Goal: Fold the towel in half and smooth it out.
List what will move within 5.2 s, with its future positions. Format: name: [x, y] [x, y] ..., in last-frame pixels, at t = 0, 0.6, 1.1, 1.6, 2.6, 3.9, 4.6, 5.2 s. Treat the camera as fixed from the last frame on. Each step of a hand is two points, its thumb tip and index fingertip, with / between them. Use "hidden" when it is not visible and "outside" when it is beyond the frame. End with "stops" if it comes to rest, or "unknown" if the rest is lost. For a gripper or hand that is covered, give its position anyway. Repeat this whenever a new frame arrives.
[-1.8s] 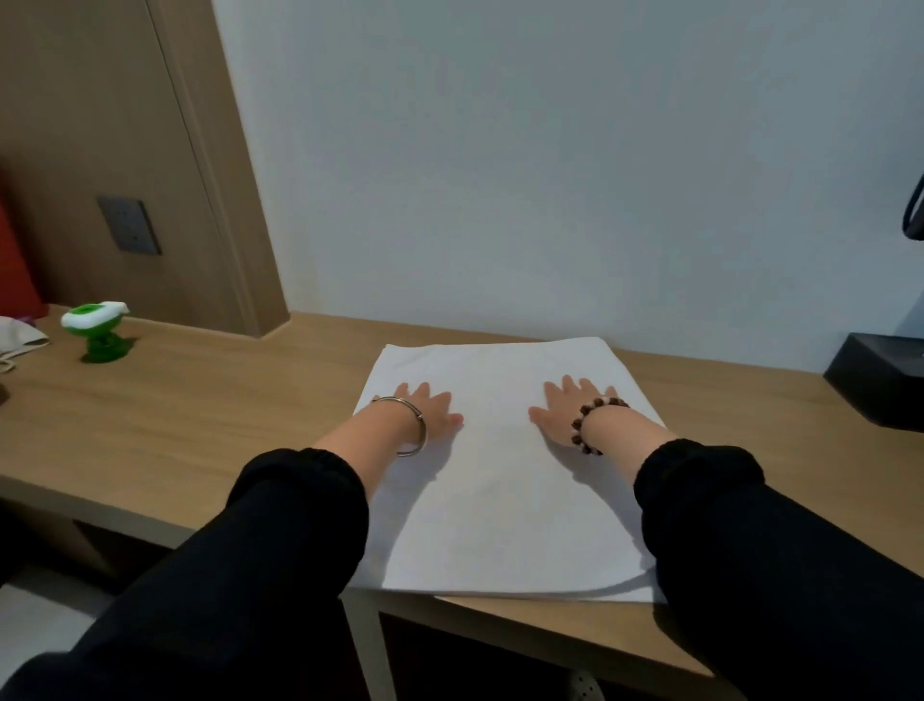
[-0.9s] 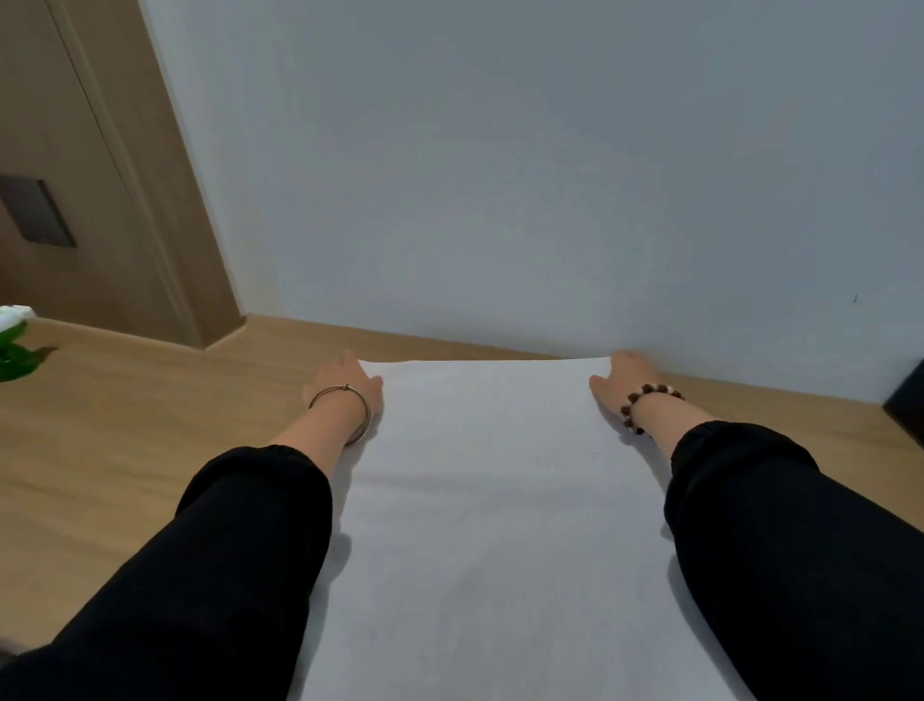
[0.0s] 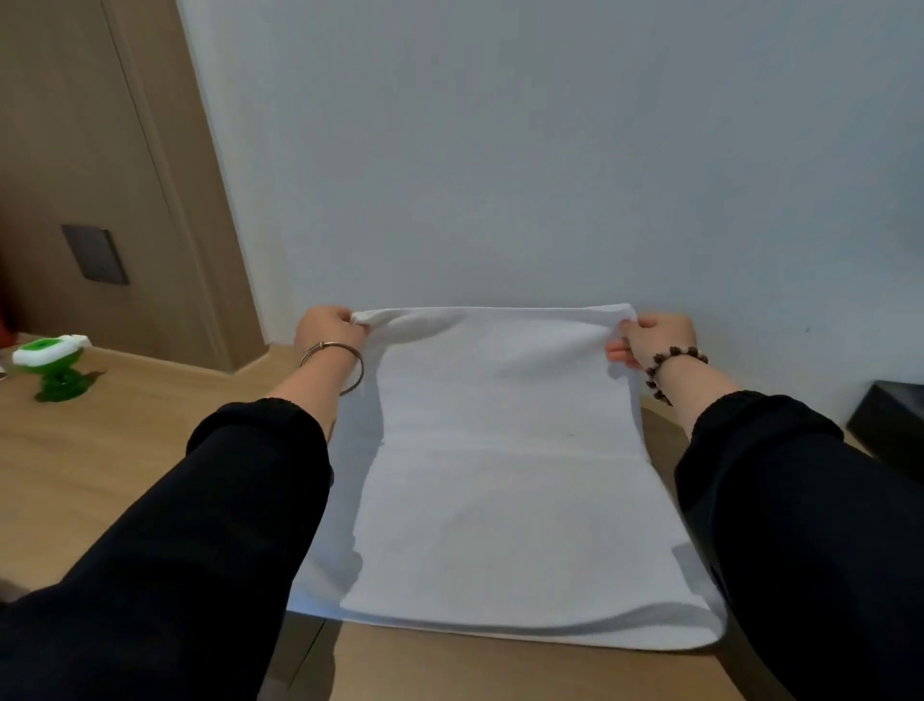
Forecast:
white towel: [502, 463] [483, 496] [504, 471] [507, 506] [511, 525] [489, 540] stops
left hand: [353, 327]/[355, 336] [330, 425]/[331, 441] [350, 414]/[353, 405] [328, 488]/[322, 498] [306, 568]/[318, 531] [302, 608]/[274, 569] [304, 593]/[301, 569] [300, 599]/[298, 559]
right hand: [623, 321]/[620, 328] [628, 443]/[631, 447] [663, 407]/[639, 387] [682, 479]/[677, 485] [388, 571]/[390, 539] [326, 575]/[332, 571] [327, 573]/[325, 573] [324, 583]/[322, 577]

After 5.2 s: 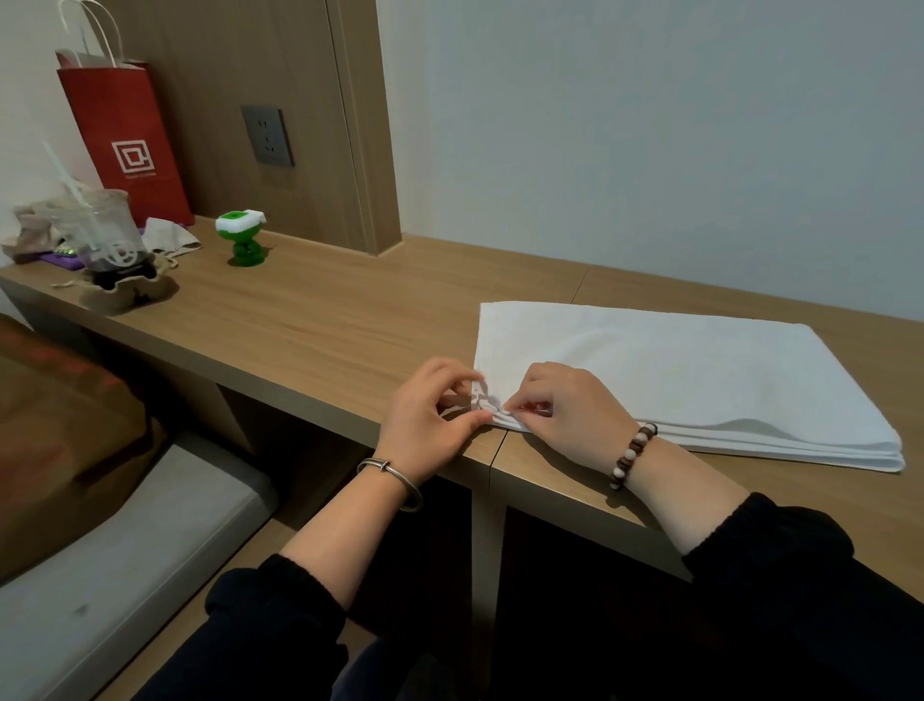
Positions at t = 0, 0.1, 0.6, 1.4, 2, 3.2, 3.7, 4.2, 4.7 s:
white towel: [666, 380] [666, 380] [670, 378] [676, 375] [674, 380] [647, 366] [598, 348] stops
left hand: [488, 412]/[486, 382] [489, 411]/[496, 380] [485, 418]/[487, 402] [527, 421]/[514, 409] [532, 401]/[501, 416] [614, 386]/[604, 350] [566, 367]/[549, 330] [654, 396]/[657, 389] [669, 399]/[663, 394]
right hand: [506, 403]/[500, 402] [506, 403]/[498, 400] [566, 416]/[567, 404] [589, 402]/[585, 406] [599, 431]/[574, 426] [662, 418]/[647, 419] [701, 399]/[686, 402] [764, 406]/[729, 415] [733, 418]/[725, 412]

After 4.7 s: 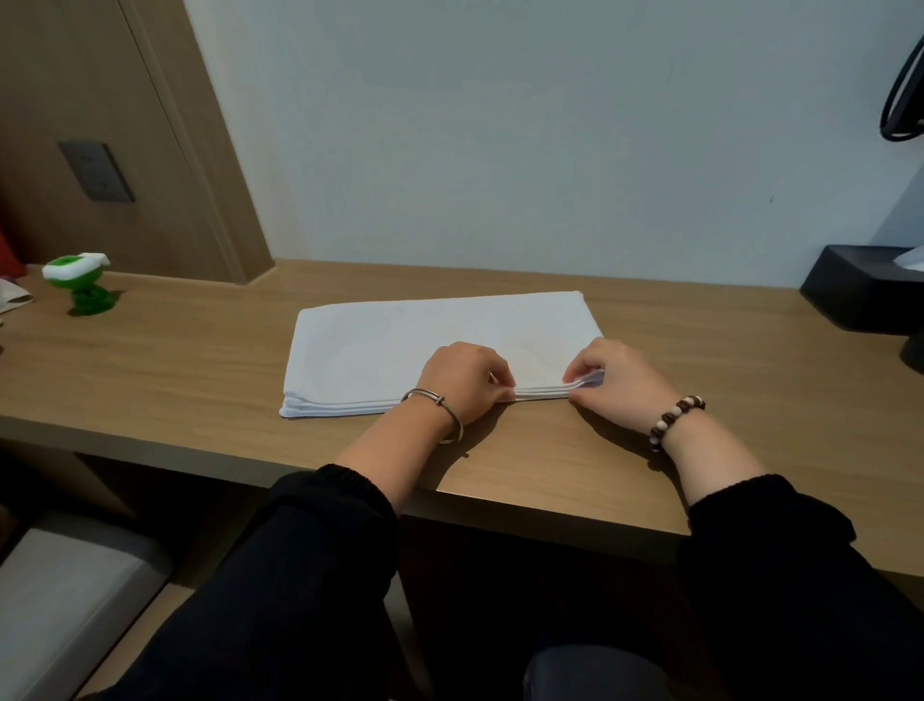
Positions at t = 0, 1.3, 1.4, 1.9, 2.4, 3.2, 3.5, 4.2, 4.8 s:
white towel: [445, 347] [450, 348] [449, 349] [447, 352] [441, 366] [442, 367] [441, 366] [439, 365] [446, 369]
left hand: [516, 382]/[513, 379] [516, 377]/[503, 389] [517, 379]/[504, 390] [527, 361]/[516, 335] [515, 336]/[496, 357] [548, 380]/[542, 341] [552, 382]/[541, 340] [557, 397]/[538, 340] [505, 383]/[486, 347]
right hand: [571, 390]/[562, 385] [617, 361]/[639, 377] [618, 363]/[639, 383] [618, 379]/[628, 387] [597, 359]/[580, 367] [612, 338]/[598, 345] [594, 317]/[596, 337] [595, 322]/[605, 305] [582, 342]/[581, 294]

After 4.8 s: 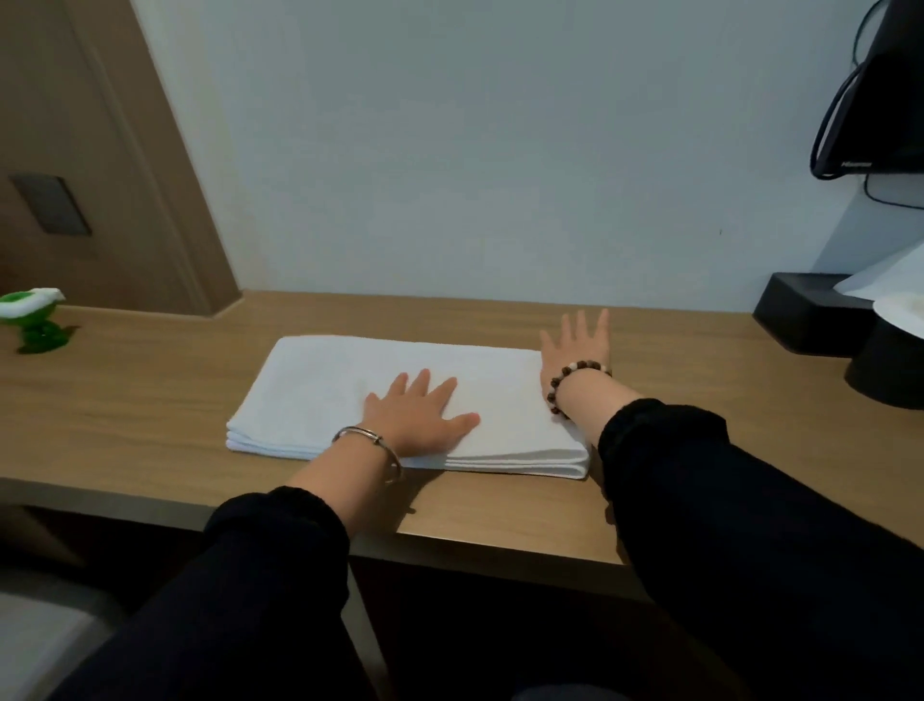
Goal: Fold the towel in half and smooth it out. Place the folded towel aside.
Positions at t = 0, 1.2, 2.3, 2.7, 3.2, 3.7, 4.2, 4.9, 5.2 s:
white towel: [414, 400] [448, 421] [455, 395] [456, 396] [450, 399] [440, 418] [444, 408] [19, 257] outside
left hand: [473, 414]/[454, 377] [358, 373]/[336, 351] [423, 391]/[419, 363] [375, 404]/[359, 374] [362, 414]/[343, 385] [407, 369]/[408, 345] [397, 373]/[398, 370] outside outside
right hand: [549, 370]/[546, 323] [505, 369]/[518, 344] [481, 380]/[488, 355] [542, 387]/[553, 360] [539, 390]/[555, 366] [441, 367]/[448, 347] [471, 366]/[483, 357] [89, 215]/[101, 219] outside

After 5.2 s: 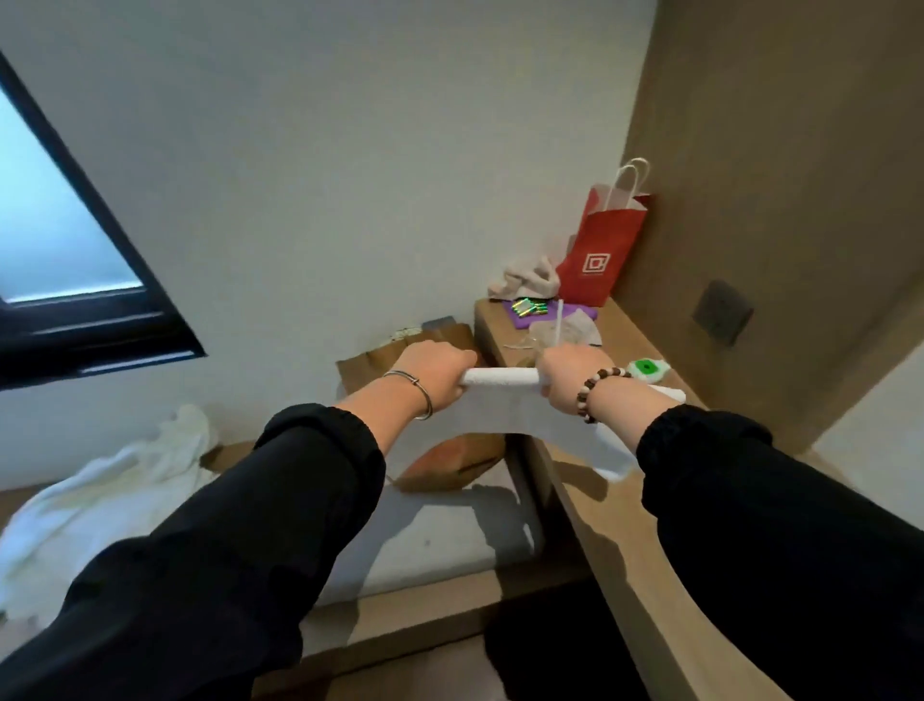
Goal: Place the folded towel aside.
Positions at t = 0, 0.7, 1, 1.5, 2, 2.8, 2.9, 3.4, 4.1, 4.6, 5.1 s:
white towel: [502, 406] [224, 401] [47, 460] outside outside outside outside outside outside outside outside
left hand: [468, 380]/[464, 374] [185, 405]/[181, 404] [1, 460]/outside outside outside outside outside outside outside outside outside
right hand: [549, 382]/[550, 385] [264, 370]/[270, 374] [110, 425]/[121, 426] outside outside outside outside outside [13, 544]/[36, 548] outside outside

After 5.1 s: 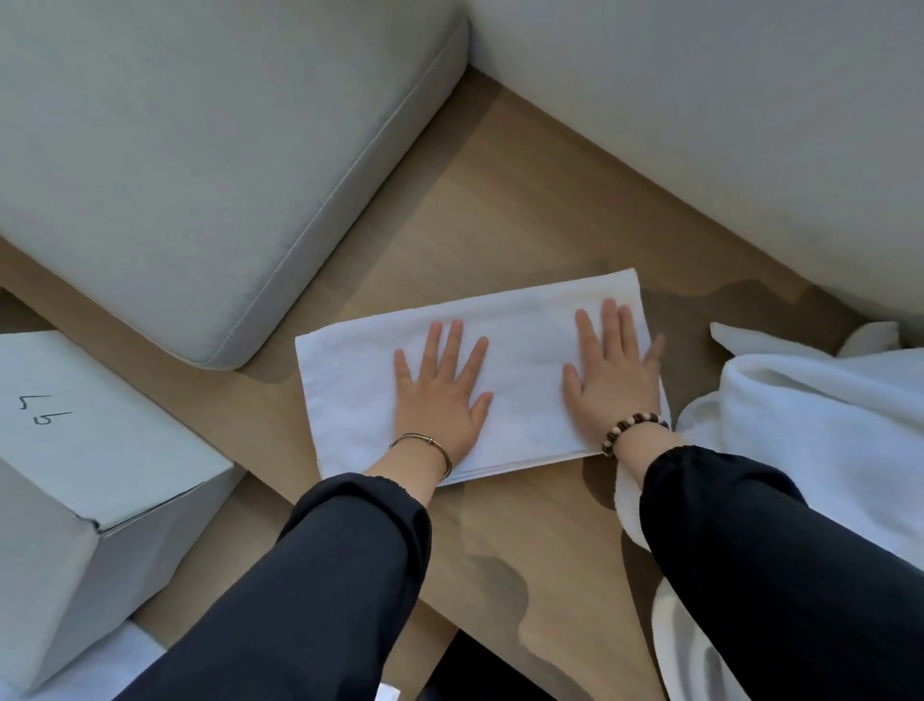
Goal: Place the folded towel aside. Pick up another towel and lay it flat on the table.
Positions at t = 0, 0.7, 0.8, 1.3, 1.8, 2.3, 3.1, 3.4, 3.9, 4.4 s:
white towel: [484, 380] [496, 366] [496, 366] [496, 366] [496, 366] [496, 366] hidden hidden hidden hidden
white towel: [823, 426] [823, 426] [823, 426] [858, 416] outside outside outside hidden hidden hidden
left hand: [485, 384]/[478, 331] [880, 511]/outside outside outside outside outside unknown
right hand: [570, 361]/[583, 310] outside outside outside outside outside unknown

